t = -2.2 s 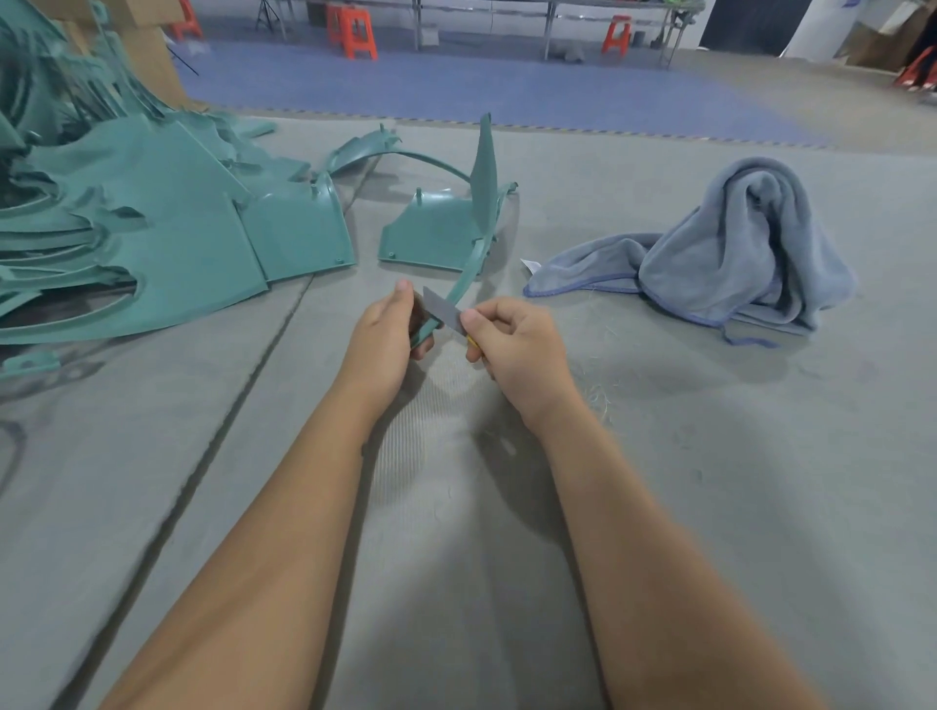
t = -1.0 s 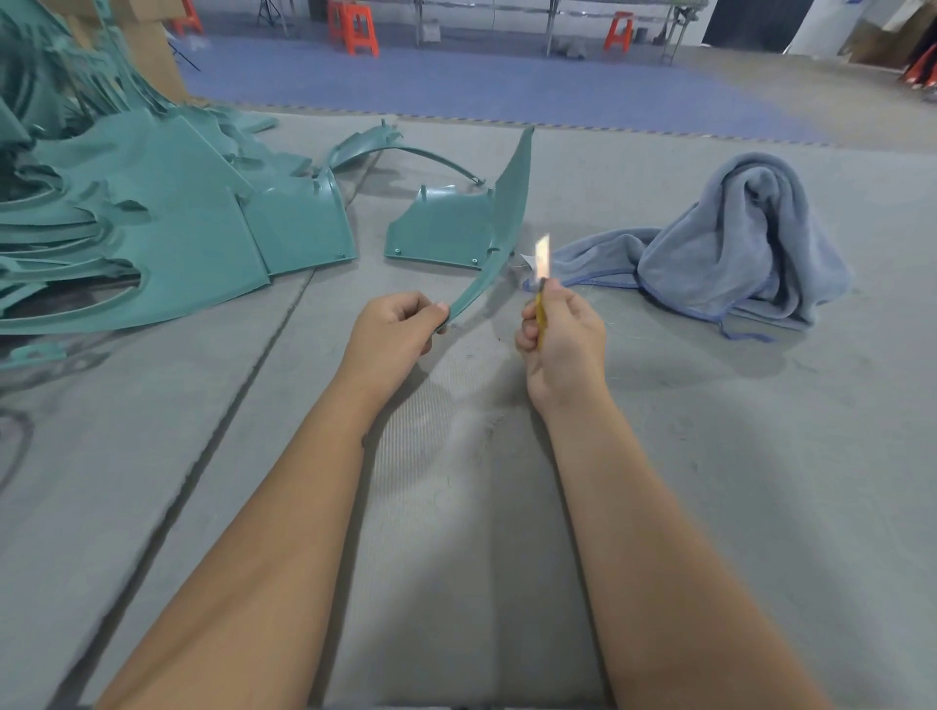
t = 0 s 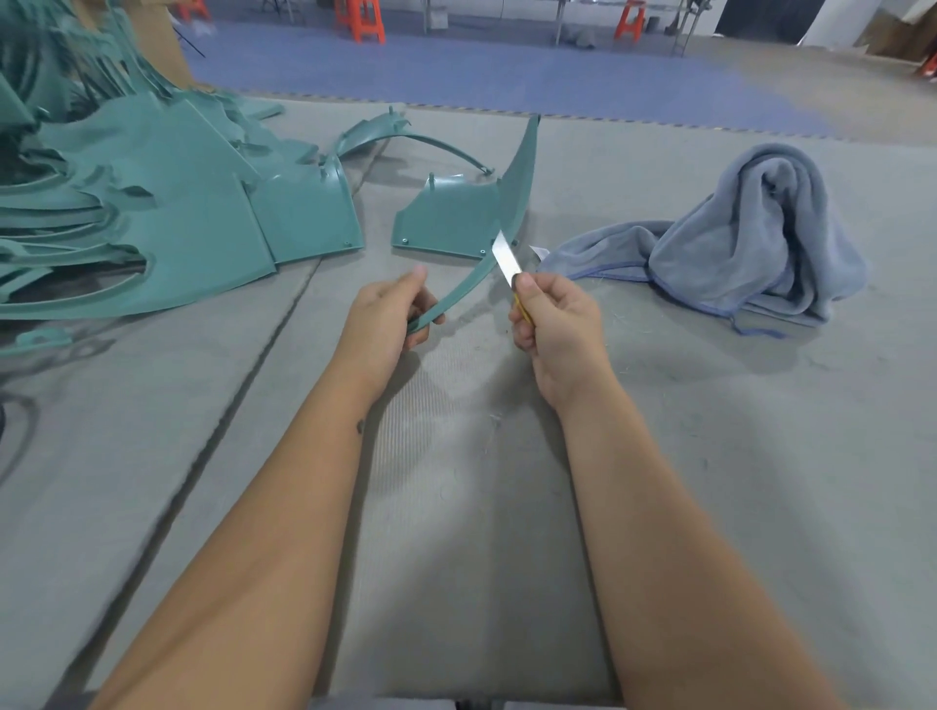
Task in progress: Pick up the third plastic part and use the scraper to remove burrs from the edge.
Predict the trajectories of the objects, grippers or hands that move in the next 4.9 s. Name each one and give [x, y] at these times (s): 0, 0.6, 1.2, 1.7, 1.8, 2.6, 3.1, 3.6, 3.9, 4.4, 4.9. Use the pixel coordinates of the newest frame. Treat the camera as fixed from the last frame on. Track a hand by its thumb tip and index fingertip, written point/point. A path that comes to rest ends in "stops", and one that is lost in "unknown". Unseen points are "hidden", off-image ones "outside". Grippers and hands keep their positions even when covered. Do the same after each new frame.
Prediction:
teal curved plastic part with long thin arm: [498, 242] [485, 245] [516, 259] [516, 259] [519, 266] [511, 258] [515, 261] [502, 250] [497, 253] [520, 263] [523, 261]
yellow-handled scraper: [515, 281] [584, 281] [554, 282] [597, 279] [568, 276] [496, 286] [532, 273] [532, 277] [496, 290] [499, 288] [505, 284]
left hand: [420, 265]/[439, 320] [421, 285]/[410, 331] [436, 300]/[416, 337] [434, 299]/[416, 337] [438, 304]/[431, 337] [473, 302]/[440, 334] [477, 305]/[437, 340] [444, 291]/[459, 257] [439, 302]/[460, 268] [470, 299]/[482, 271] [471, 297]/[487, 271]
right hand: [517, 280]/[513, 290] [528, 269]/[541, 278] [497, 279]/[505, 280] [557, 262]/[551, 272] [527, 261]/[530, 282] [497, 291]/[496, 309] [536, 273]/[535, 292] [531, 269]/[522, 289] [496, 288]/[496, 310] [500, 286]/[501, 306] [511, 282]/[505, 299]

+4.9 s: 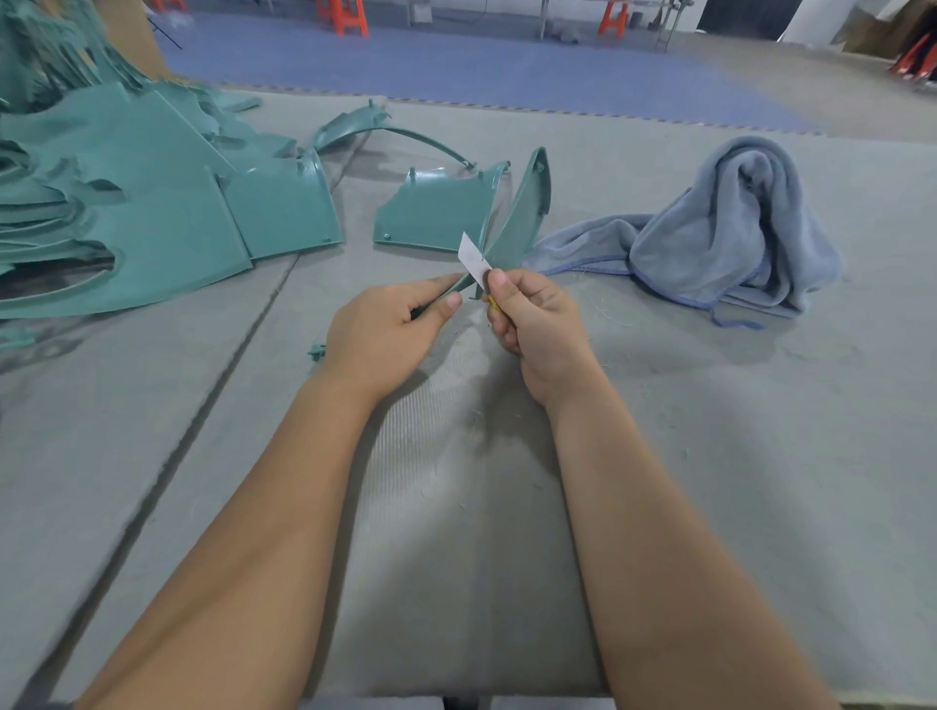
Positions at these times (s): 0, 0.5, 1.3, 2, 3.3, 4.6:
teal curved plastic part with long thin arm: [502, 255] [507, 249] [478, 255] [474, 262] [479, 269] [485, 263]
yellow-handled scraper: [485, 278] [500, 267] [556, 265] [549, 261] [533, 206] [541, 195]
left hand: [451, 291]/[466, 265] [451, 289]/[466, 265] [426, 280]/[432, 305] [435, 286]/[441, 280] [441, 293]/[440, 297] [449, 296]/[424, 318]
right hand: [491, 275]/[485, 293] [506, 266]/[500, 283] [566, 248]/[547, 259] [560, 251]/[514, 267] [537, 206]/[521, 213] [542, 200]/[531, 196]

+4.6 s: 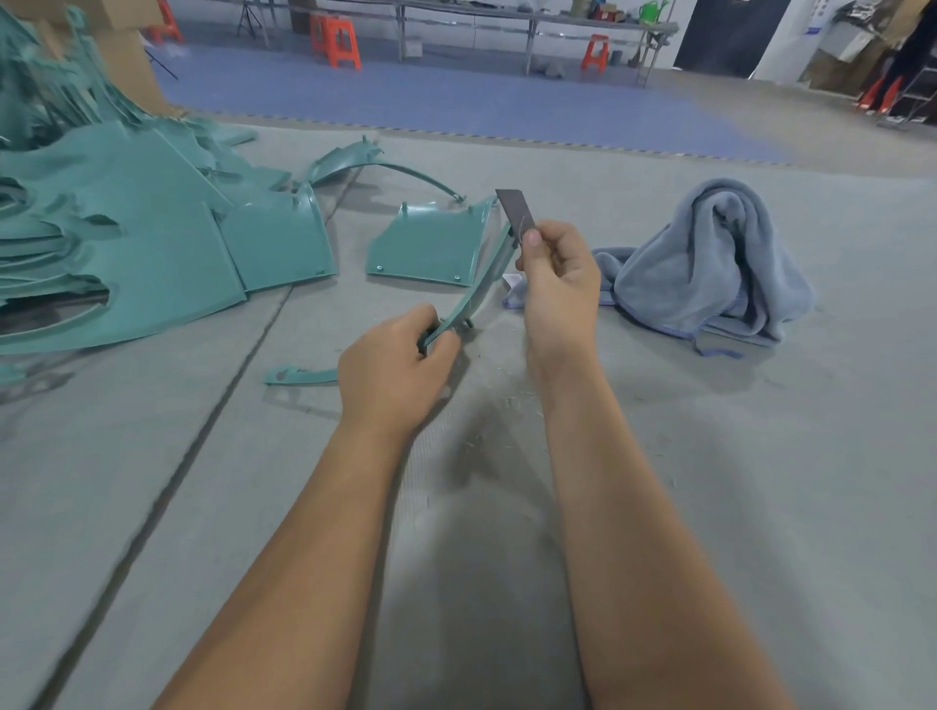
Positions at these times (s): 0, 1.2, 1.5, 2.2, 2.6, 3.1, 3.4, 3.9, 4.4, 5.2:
yellow-handled scraper: [527, 234] [520, 241] [525, 252] [521, 238] [503, 265] [484, 299] [496, 283] [492, 276] [486, 295] [515, 303]
left hand: [440, 330]/[416, 350] [439, 329]/[416, 347] [442, 332]/[421, 350] [438, 322]/[420, 344] [435, 315]/[418, 338] [436, 316]/[423, 338] [441, 320]/[425, 345] [444, 319]/[426, 353] [440, 321]/[428, 352] [431, 305]/[437, 309]
right hand: [528, 238]/[518, 236] [523, 247]/[509, 250] [529, 255]/[517, 261] [523, 244]/[514, 249] [507, 267]/[495, 273] [485, 300]/[477, 309] [500, 284]/[492, 292] [494, 282]/[482, 286] [483, 300]/[472, 303] [516, 276]/[486, 296]

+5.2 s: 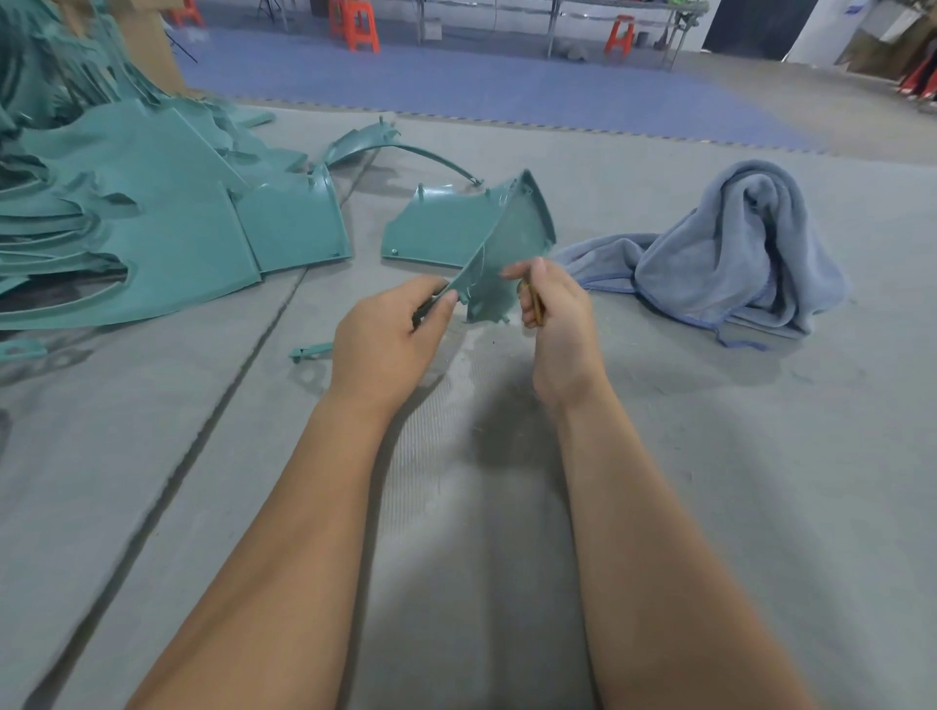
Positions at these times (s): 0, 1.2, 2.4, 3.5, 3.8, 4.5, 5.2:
yellow-handled scraper: [533, 288] [539, 262] [567, 266] [504, 247] [492, 254] [487, 285] [515, 257]
left hand: [447, 288]/[452, 293] [440, 298]/[425, 331] [438, 296]/[444, 300] [447, 292]/[447, 314] [445, 293]/[439, 317] [450, 295]/[452, 315] [447, 292]/[451, 304]
right hand: [534, 260]/[503, 280] [545, 252]/[541, 289] [529, 254]/[526, 266] [504, 236]/[515, 286] [492, 250]/[514, 302] [486, 273]/[521, 316] [515, 249]/[525, 292]

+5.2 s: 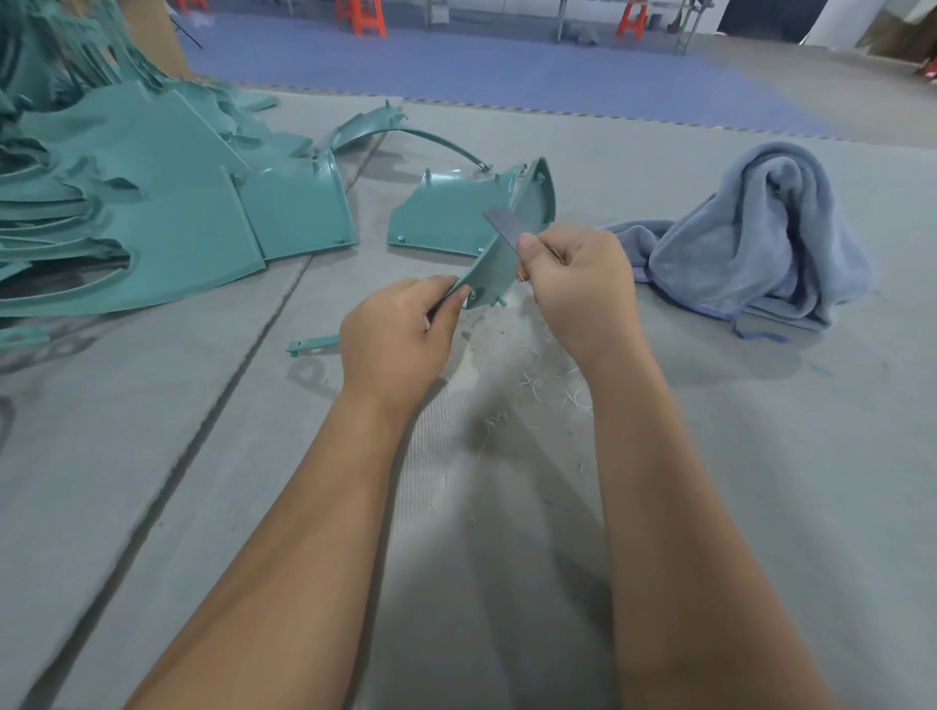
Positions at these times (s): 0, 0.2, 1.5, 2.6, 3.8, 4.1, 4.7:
teal curved plastic part with long thin arm: [492, 269] [492, 269] [492, 263] [495, 248] [491, 266] [499, 268] [495, 256]
yellow-handled scraper: [526, 243] [521, 247] [548, 237] [475, 276] [520, 235] [582, 229] [511, 247]
left hand: [454, 280]/[459, 292] [455, 280]/[458, 291] [451, 274]/[453, 297] [454, 279]/[436, 317] [451, 283]/[431, 322] [455, 283]/[454, 303] [456, 281]/[454, 305]
right hand: [526, 235]/[536, 280] [523, 240]/[539, 282] [566, 209]/[520, 251] [483, 262]/[498, 296] [533, 226]/[534, 265] [553, 216]/[577, 257] [467, 249]/[519, 274]

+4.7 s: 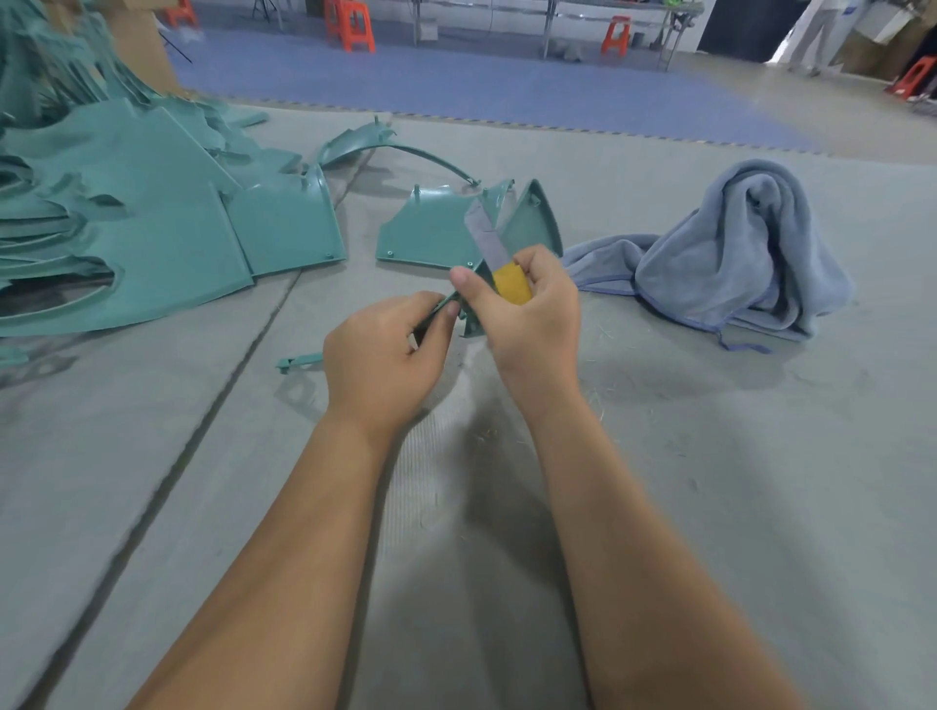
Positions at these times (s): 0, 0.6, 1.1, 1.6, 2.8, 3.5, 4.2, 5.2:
yellow-handled scraper: [499, 263] [609, 246] [524, 285] [492, 291] [514, 286] [510, 285] [486, 305] [488, 295]
left hand: [444, 297]/[443, 320] [457, 316]/[447, 275] [453, 318]/[455, 289] [448, 310]/[456, 289] [443, 305]/[455, 289] [445, 303]/[456, 289] [445, 304]/[457, 290] [448, 303]/[459, 299]
right hand: [455, 266]/[507, 291] [605, 243]/[596, 282] [536, 267]/[512, 303] [501, 281]/[496, 306] [520, 272]/[504, 297] [503, 281]/[499, 294] [486, 293]/[475, 312] [488, 289]/[473, 299]

